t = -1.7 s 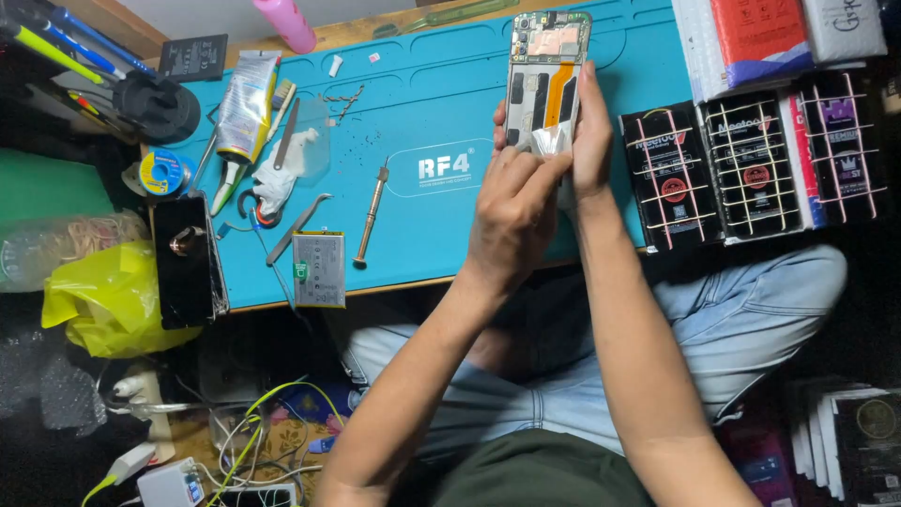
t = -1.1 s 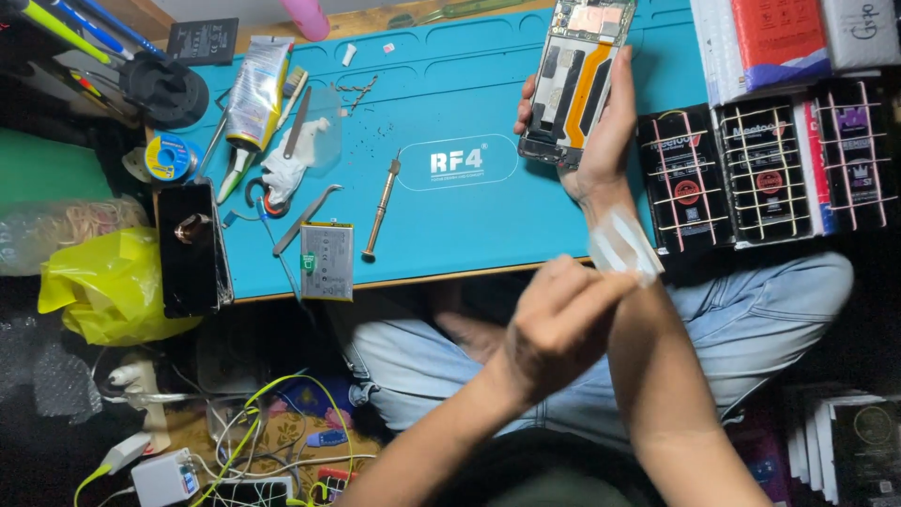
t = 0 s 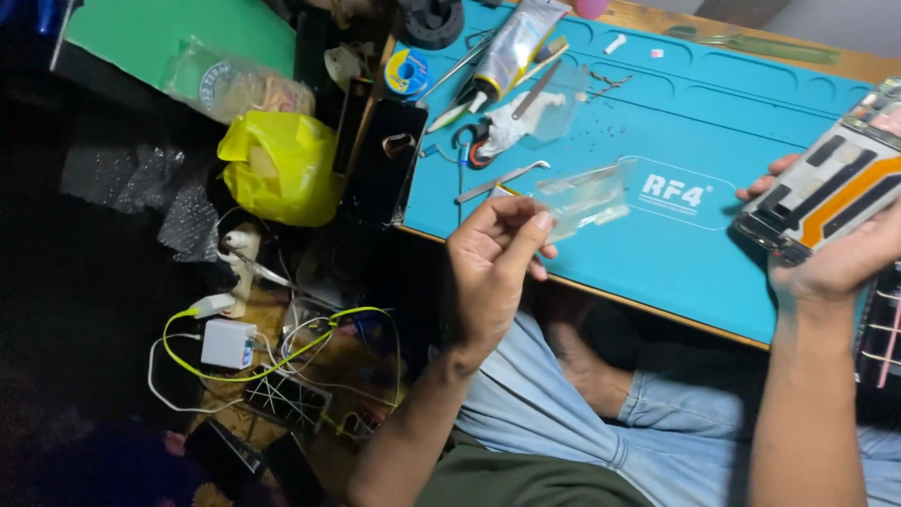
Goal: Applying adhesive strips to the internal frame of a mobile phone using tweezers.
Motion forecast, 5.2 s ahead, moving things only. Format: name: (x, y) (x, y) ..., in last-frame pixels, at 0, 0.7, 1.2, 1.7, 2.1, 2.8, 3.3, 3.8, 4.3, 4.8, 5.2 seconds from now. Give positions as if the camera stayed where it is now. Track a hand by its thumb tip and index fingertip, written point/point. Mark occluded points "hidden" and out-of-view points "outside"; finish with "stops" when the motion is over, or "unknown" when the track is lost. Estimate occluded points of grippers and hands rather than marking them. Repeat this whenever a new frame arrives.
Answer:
opened phone frame with orange flex cable: (842, 172) hidden hidden (859, 209) (855, 202) (854, 219) (857, 211) (851, 208) (878, 191) (871, 170) (865, 169)
clear plastic film: (584, 200) (198, 167) hidden hidden hidden hidden hidden hidden hidden hidden hidden
curved metal tweezers: (500, 180) (500, 180) (500, 180) (500, 180) (500, 180) (500, 180) (542, 172) (546, 218) (749, 223) (763, 212) (773, 211)
left hand: (543, 224)/(541, 210) (194, 193)/(187, 190) (248, 178)/(241, 170) (329, 149)/(329, 138) (674, 219)/(687, 208) (572, 175)/(577, 162) (559, 173)/(556, 163) (585, 223)/(594, 193) (785, 243)/(809, 217) (787, 222)/(815, 199) (801, 218)/(809, 205)

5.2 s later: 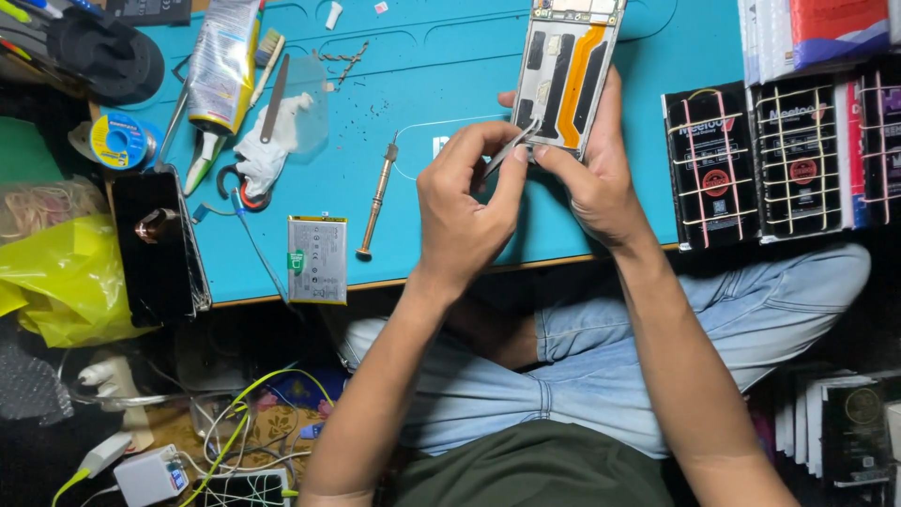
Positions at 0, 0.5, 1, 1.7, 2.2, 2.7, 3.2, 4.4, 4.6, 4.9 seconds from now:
opened phone frame with orange flex cable: (567, 65) (577, 64) (586, 71) (602, 74) (601, 71) (596, 67) (596, 69) (582, 66) (584, 67) (592, 64)
curved metal tweezers: (505, 151) (518, 165) (517, 169) (520, 172) (512, 169) stops
left hand: (519, 155)/(520, 138) (530, 165)/(525, 163) (531, 167)/(525, 171) (533, 168)/(524, 176) (527, 165)/(521, 173) stops
right hand: (541, 159)/(577, 46) (563, 175)/(593, 45) (553, 174)/(592, 55) (557, 175)/(612, 66) (562, 175)/(610, 64) (557, 172)/(604, 58) (553, 170)/(610, 63) (549, 165)/(596, 58) (548, 163)/(601, 60) (560, 167)/(601, 57)

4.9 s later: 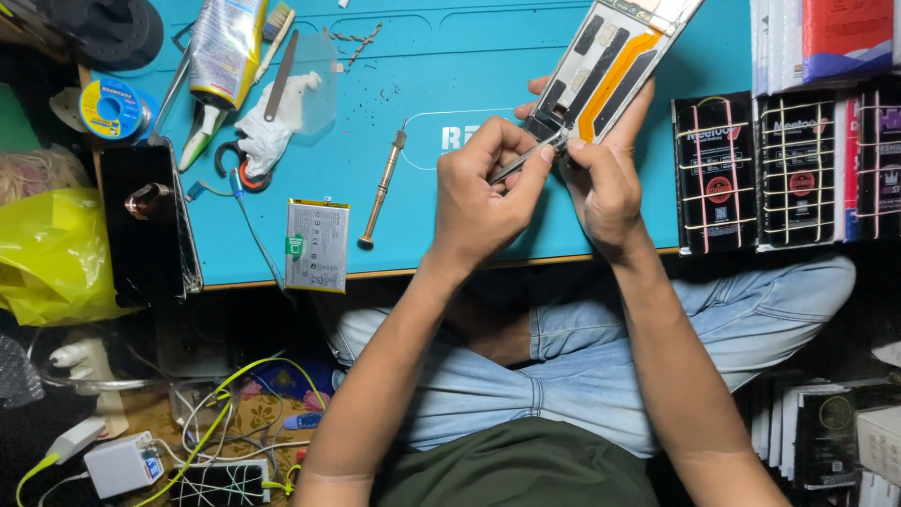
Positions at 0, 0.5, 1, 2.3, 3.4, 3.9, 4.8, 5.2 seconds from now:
opened phone frame with orange flex cable: (614, 56) (605, 61) (603, 69) (594, 73) (605, 83) (612, 84) (625, 73) (615, 70)
curved metal tweezers: (522, 159) (524, 160) (501, 154) (553, 115) (550, 128) (510, 122) (435, 142) (350, 153)
left hand: (544, 156)/(533, 165) (545, 151)/(533, 164) (549, 148)/(533, 124) (572, 141)/(569, 146) (568, 136)/(563, 134) (542, 117)/(539, 116) (464, 129)/(473, 164) (400, 143)/(405, 136)
right hand: (575, 160)/(623, 50) (564, 161)/(623, 50) (624, 109)/(616, 35) (599, 149)/(608, 56) (645, 110)/(593, 70) (603, 122)/(576, 83) (559, 155)/(588, 68) (559, 147)/(623, 46)

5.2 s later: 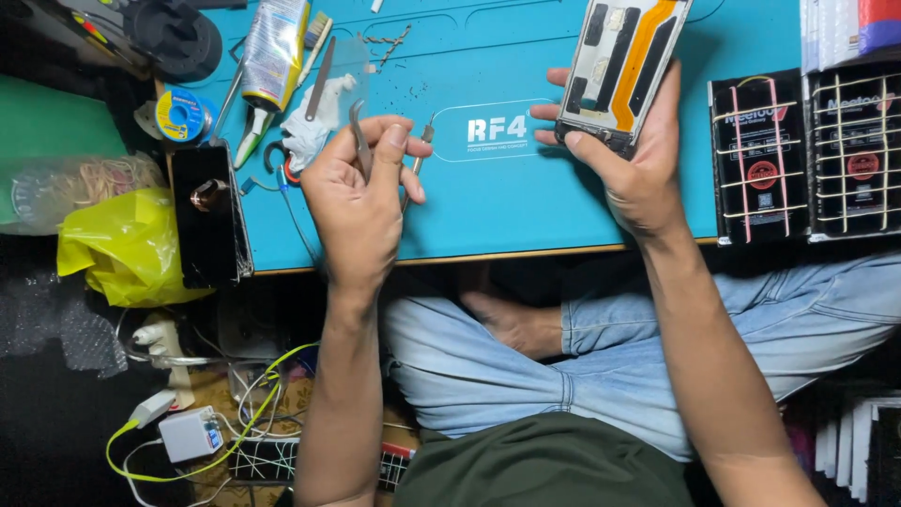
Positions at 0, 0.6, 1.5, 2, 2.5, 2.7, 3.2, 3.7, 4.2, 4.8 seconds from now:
curved metal tweezers: (362, 145) (444, 176) (362, 96) (532, 146) stops
left hand: (407, 135)/(413, 129) (472, 164)/(460, 183) (388, 72)/(390, 52) (546, 143)/(544, 144) stops
right hand: (571, 139)/(629, 35) (571, 136)/(616, 42) (573, 135)/(607, 39) (574, 141)/(605, 43) (571, 138)/(605, 45) (569, 136)/(605, 46) (566, 138)/(605, 50) (566, 139)/(605, 52) (565, 133)/(604, 51) (571, 136)/(606, 45)

